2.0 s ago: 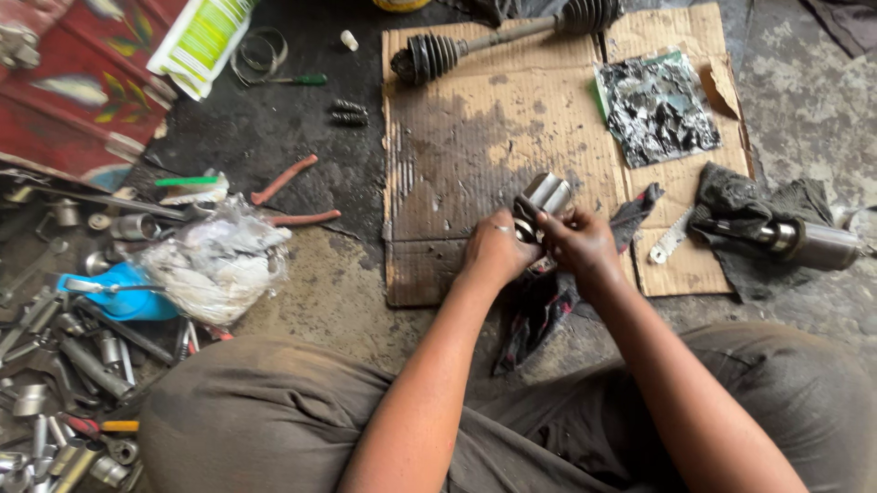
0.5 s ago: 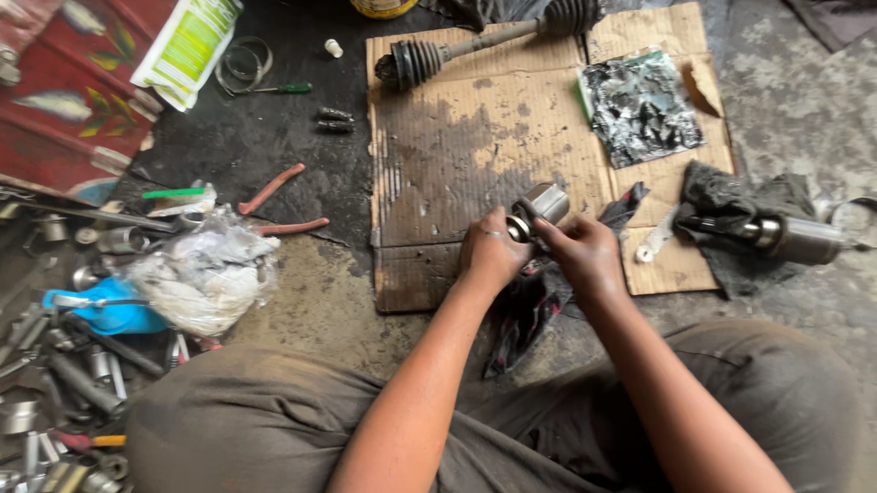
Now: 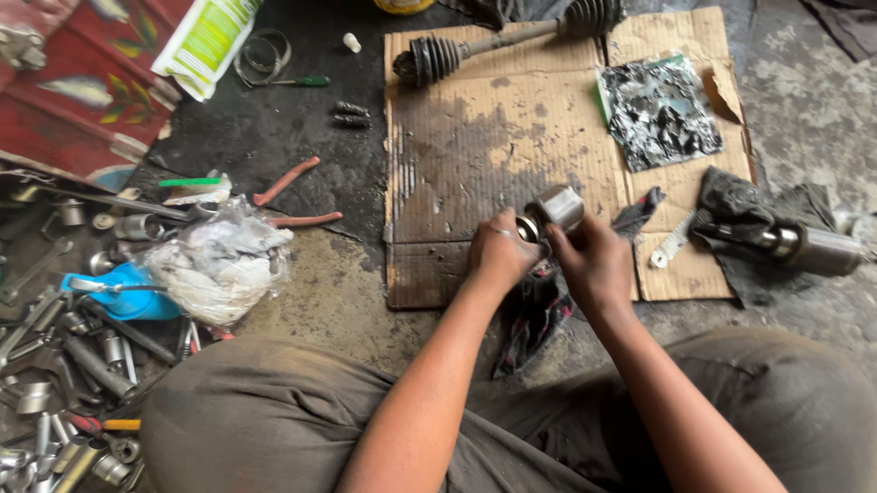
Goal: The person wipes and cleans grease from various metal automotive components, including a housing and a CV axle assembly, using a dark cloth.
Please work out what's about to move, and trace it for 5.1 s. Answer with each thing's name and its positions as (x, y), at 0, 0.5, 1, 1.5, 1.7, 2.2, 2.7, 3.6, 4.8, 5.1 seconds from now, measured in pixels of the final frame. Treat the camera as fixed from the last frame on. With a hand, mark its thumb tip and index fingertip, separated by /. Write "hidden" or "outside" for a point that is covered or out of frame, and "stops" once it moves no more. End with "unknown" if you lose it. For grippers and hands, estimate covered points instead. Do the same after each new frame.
steel CV joint housing: (551, 214) (551, 216) (559, 215) (560, 213) (548, 211) (541, 201) stops
folded brown sandpaper strip: (540, 219) (546, 231) (548, 224) (544, 218) (554, 248) (532, 217) (529, 206) (534, 212) (530, 215) (527, 208)
left hand: (549, 243)/(517, 225) (536, 244)/(512, 224) (517, 234)/(522, 220) (516, 228)/(519, 218) (529, 244)/(512, 217) (534, 241)/(498, 214) (537, 248)/(507, 229) stops
right hand: (549, 231)/(566, 239) (563, 237)/(565, 257) (568, 231)/(575, 251) (560, 229)/(566, 250) (573, 249)/(577, 264) (550, 228)/(557, 241) (545, 215)/(556, 237) (548, 225)/(563, 248) (540, 229)/(562, 240) (536, 223)/(559, 228)

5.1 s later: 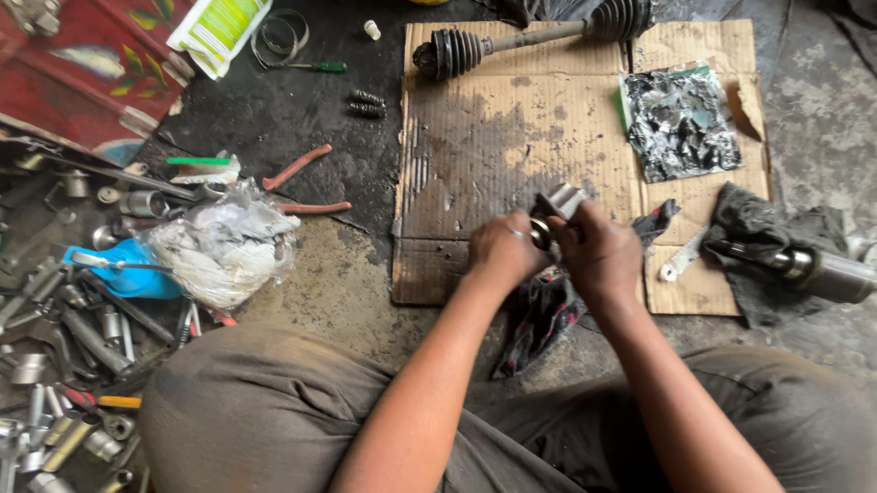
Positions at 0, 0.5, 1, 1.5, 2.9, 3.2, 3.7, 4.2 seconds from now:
steel CV joint housing: (559, 207) (559, 211) (558, 205) (559, 211) (562, 208) (547, 198) (542, 193) (540, 190)
folded brown sandpaper strip: (547, 210) (556, 219) (545, 214) (549, 228) (550, 217) (544, 213) (535, 208) (525, 205)
left hand: (553, 255)/(520, 230) (558, 252)/(522, 227) (550, 250)/(520, 226) (532, 249)/(516, 223) (549, 251)/(529, 238) (556, 223)/(537, 235) (509, 199)/(532, 225) (501, 206)/(522, 233)
right hand: (555, 225)/(578, 232) (565, 237)/(584, 229) (556, 230)/(560, 222) (566, 248)/(552, 227) (563, 228)/(570, 222) (564, 222)/(569, 213) (543, 220)/(555, 221) (534, 215)/(541, 214)

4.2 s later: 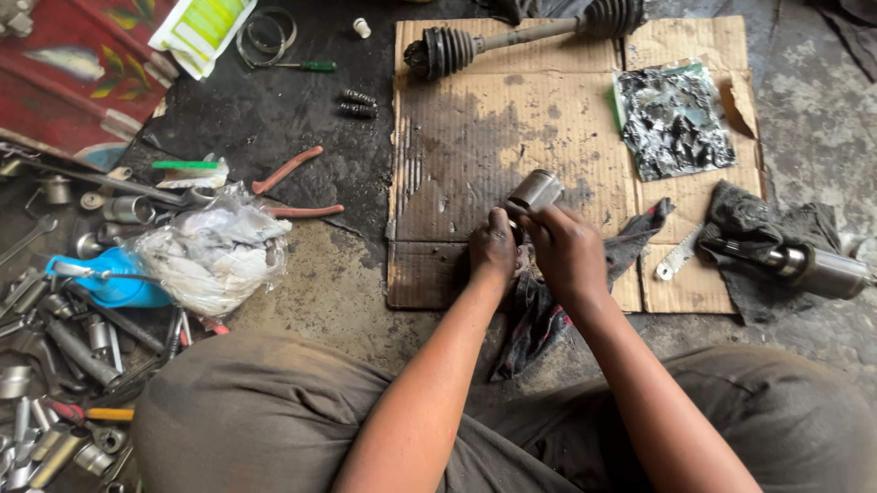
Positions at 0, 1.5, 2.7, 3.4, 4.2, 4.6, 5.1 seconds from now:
steel CV joint housing: (533, 194) (538, 198) (537, 196) (534, 195) (525, 198) (529, 197) (555, 178)
dark cloth with red marks: (547, 304) (547, 304) (547, 304) (547, 304) (549, 295) (632, 232) (609, 251)
folded brown sandpaper strip: (518, 210) (522, 214) (522, 212) (523, 214) (624, 221) hidden hidden
left hand: (494, 210)/(516, 237) (508, 216)/(509, 226) (498, 209)/(516, 230) (501, 214)/(523, 245) (493, 195)/(520, 233) (518, 196)/(509, 229) (533, 188)/(535, 218)
right hand: (527, 220)/(534, 219) (532, 228)/(546, 231) (530, 226)/(540, 231) (538, 225)/(544, 230) (548, 315)/(542, 279) (636, 232)/(644, 220) (620, 212)/(619, 214)

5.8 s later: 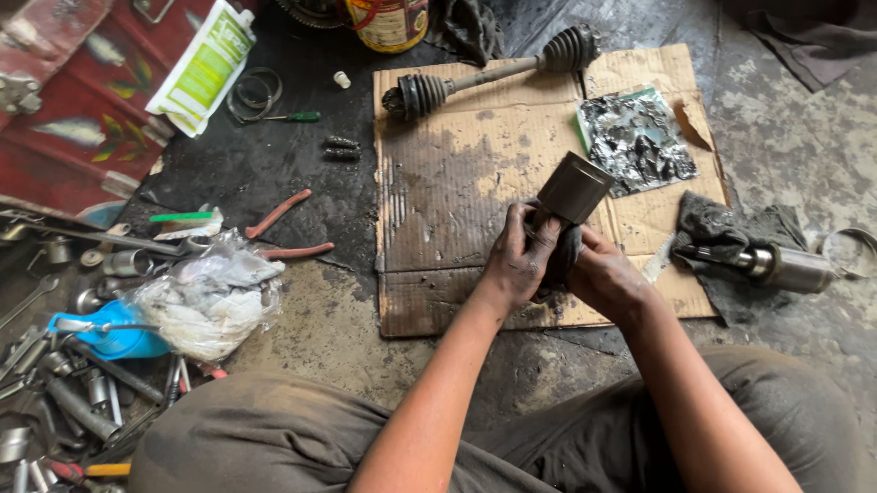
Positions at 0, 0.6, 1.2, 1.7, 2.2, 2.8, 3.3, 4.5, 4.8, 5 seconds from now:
steel CV joint housing: (570, 193) (575, 211) (598, 196) (576, 196) (574, 196) (585, 199) (596, 195) (556, 220) (556, 224) (545, 235)
dark cloth with red marks: (556, 257) (573, 271) (576, 275) (559, 276) (568, 273) (569, 270) (581, 250) (542, 305) (539, 306) (523, 307)
left hand: (555, 221)/(542, 213) (580, 277)/(572, 219) (540, 212)/(562, 216) (545, 225)/(547, 234) (564, 239)/(560, 232) (575, 231)/(569, 244) (605, 250)/(579, 245) (581, 208)/(556, 197) (593, 232)/(545, 198) (574, 249)/(576, 205)
right hand: (565, 237)/(545, 232) (579, 256)/(569, 217) (621, 226)/(568, 220) (573, 232)/(567, 229) (572, 233)/(554, 219) (583, 232)/(569, 216) (589, 234)/(571, 218) (549, 277)/(540, 269) (533, 278)/(534, 257) (550, 297)/(519, 269)

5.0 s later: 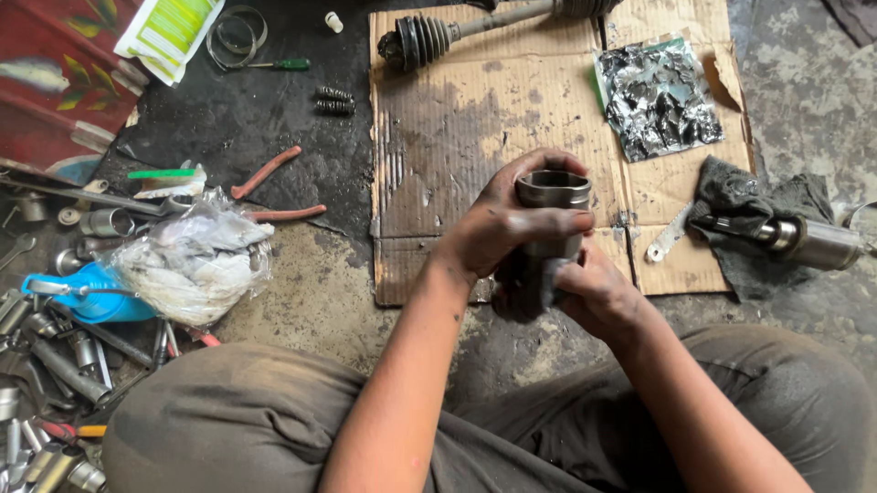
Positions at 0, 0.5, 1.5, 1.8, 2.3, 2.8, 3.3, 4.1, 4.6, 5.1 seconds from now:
steel CV joint housing: (552, 208) (563, 189) (566, 198) (545, 195) (558, 218) (541, 176) (568, 218) (503, 190) (494, 194) (503, 189)
dark cloth with red marks: (528, 285) (532, 299) (542, 295) (525, 296) (522, 316) (526, 274) (525, 326) (575, 239) (539, 220) (543, 224)
left hand: (585, 223)/(588, 175) (615, 212)/(569, 145) (615, 212)/(557, 139) (590, 194)/(536, 139) (587, 223)/(594, 148) (595, 170)/(531, 111) (608, 231)/(573, 145) (512, 143)/(457, 130) (457, 142)/(469, 162) (469, 146)/(454, 166)
right hand: (556, 274)/(523, 244) (532, 242)/(532, 218) (531, 244)/(530, 218) (514, 242)/(525, 219) (555, 276)/(520, 254) (526, 240)/(522, 210) (544, 271)/(526, 252) (654, 192)/(614, 182) (546, 232)/(539, 208) (541, 224)/(548, 189)

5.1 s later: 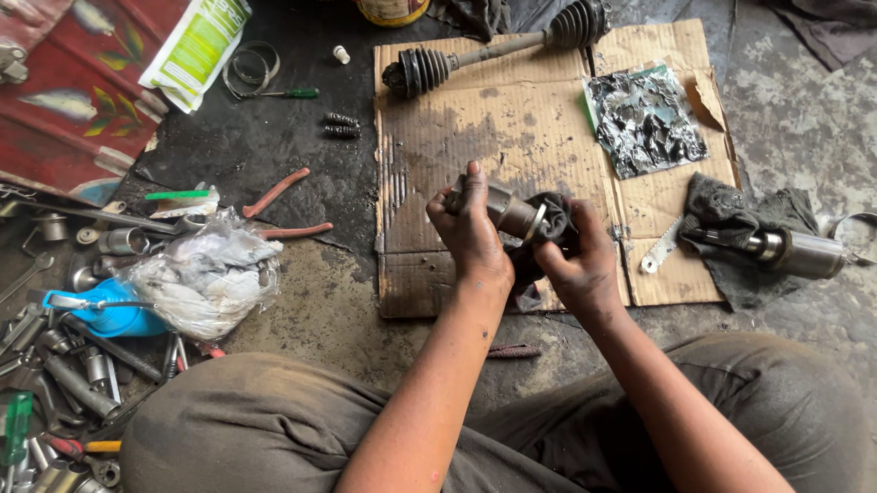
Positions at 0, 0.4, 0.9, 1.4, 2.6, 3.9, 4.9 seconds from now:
steel CV joint housing: (504, 210) (520, 207) (495, 199) (524, 208) (529, 212) (527, 196) (526, 199)
dark cloth with red marks: (544, 244) (553, 265) (536, 253) (577, 210) (566, 234) (552, 249) (588, 248)
left hand: (472, 169)/(456, 187) (511, 175)/(476, 171) (454, 162)/(468, 170) (518, 180)/(520, 201) (514, 187)/(515, 197) (527, 174)/(503, 173) (493, 170)/(514, 182)
right hand: (542, 243)/(548, 210) (574, 221)/(558, 209) (544, 232)/(560, 189) (573, 234)/(583, 209) (578, 224)/(581, 204) (586, 199)/(572, 183) (622, 213)/(601, 228)

